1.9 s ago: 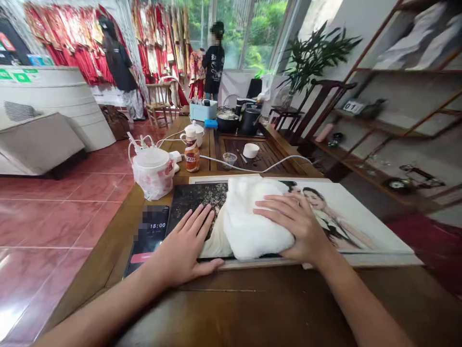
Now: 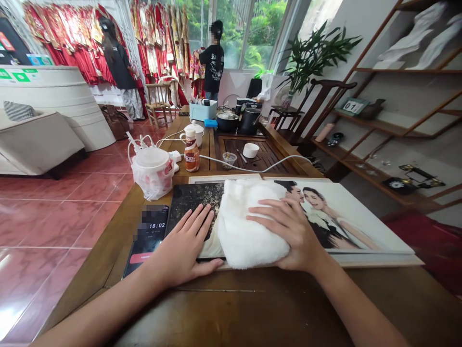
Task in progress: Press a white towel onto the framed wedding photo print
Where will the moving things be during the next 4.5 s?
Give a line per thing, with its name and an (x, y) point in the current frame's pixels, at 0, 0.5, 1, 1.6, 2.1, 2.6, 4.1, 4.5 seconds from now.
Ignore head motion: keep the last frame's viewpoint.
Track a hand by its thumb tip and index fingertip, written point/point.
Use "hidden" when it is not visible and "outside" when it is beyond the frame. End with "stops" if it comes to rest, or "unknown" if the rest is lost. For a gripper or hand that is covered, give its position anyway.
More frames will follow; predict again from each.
white towel: (252, 224) (249, 231) (252, 230) (255, 221) (248, 233) (253, 226) (248, 239) (250, 236)
right hand: (261, 249)/(250, 221) (264, 252)/(248, 224) (266, 252)/(248, 223) (266, 248)/(251, 217) (263, 261)/(247, 226) (263, 248)/(250, 219) (265, 266)/(245, 231) (266, 258)/(247, 228)

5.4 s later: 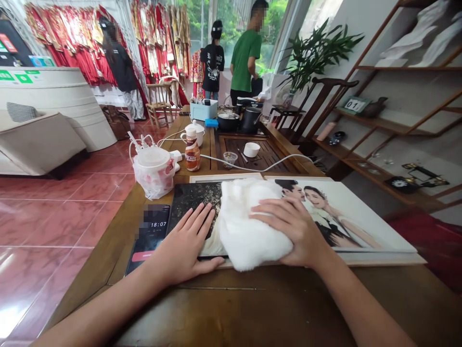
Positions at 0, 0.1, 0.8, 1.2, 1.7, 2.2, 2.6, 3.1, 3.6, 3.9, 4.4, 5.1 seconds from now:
white towel: (255, 223) (254, 223) (255, 225) (254, 228) (257, 222) (252, 231) (254, 226) (249, 238) (252, 231) (251, 236) (255, 226) (251, 234)
right hand: (267, 248)/(251, 221) (266, 250)/(251, 223) (262, 252)/(251, 223) (265, 253)/(251, 226) (260, 251)/(254, 224) (261, 255)/(251, 230) (261, 248)/(253, 225) (262, 262)/(248, 235) (260, 256)/(249, 230) (262, 259)/(250, 232) (258, 256)/(250, 226) (262, 255)/(249, 231)

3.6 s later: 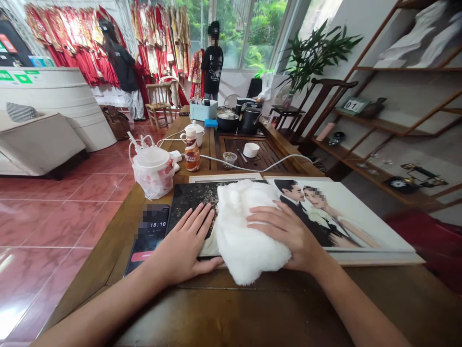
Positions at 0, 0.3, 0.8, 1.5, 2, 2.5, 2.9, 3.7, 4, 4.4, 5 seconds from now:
white towel: (251, 230) (250, 236) (254, 226) (250, 234) (255, 222) (253, 225) (255, 223) (256, 221) (256, 221) (254, 223) (252, 229)

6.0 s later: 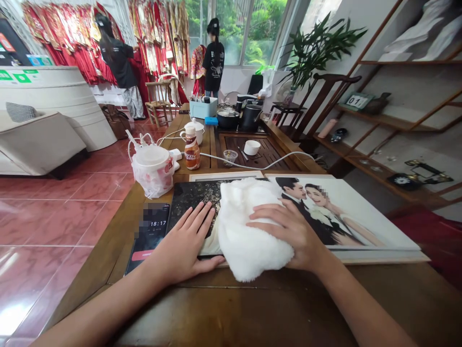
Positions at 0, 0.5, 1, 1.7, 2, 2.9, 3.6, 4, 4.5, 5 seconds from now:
white towel: (253, 227) (259, 219) (254, 224) (254, 224) (249, 234) (253, 232) (253, 227) (259, 226) (258, 216) (252, 227)
right hand: (260, 250)/(249, 226) (260, 246)/(251, 220) (258, 252)/(248, 224) (260, 252)/(249, 223) (261, 256)/(245, 231) (267, 255)/(250, 233) (262, 247)/(249, 224) (269, 248)/(256, 225) (265, 239)/(252, 217) (260, 250)/(246, 228)

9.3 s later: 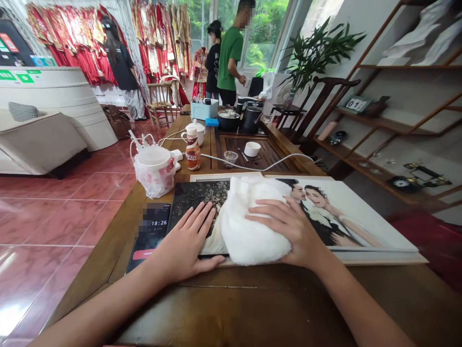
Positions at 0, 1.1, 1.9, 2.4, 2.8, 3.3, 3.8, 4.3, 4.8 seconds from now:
white towel: (256, 220) (255, 226) (254, 230) (259, 219) (257, 220) (255, 224) (252, 235) (252, 230) (258, 220)
right hand: (261, 246)/(248, 220) (265, 251)/(248, 223) (267, 255)/(249, 225) (264, 247)/(251, 218) (263, 248)/(250, 221) (266, 252)/(249, 223) (267, 260)/(246, 231) (265, 253)/(246, 225) (264, 249)/(249, 217)

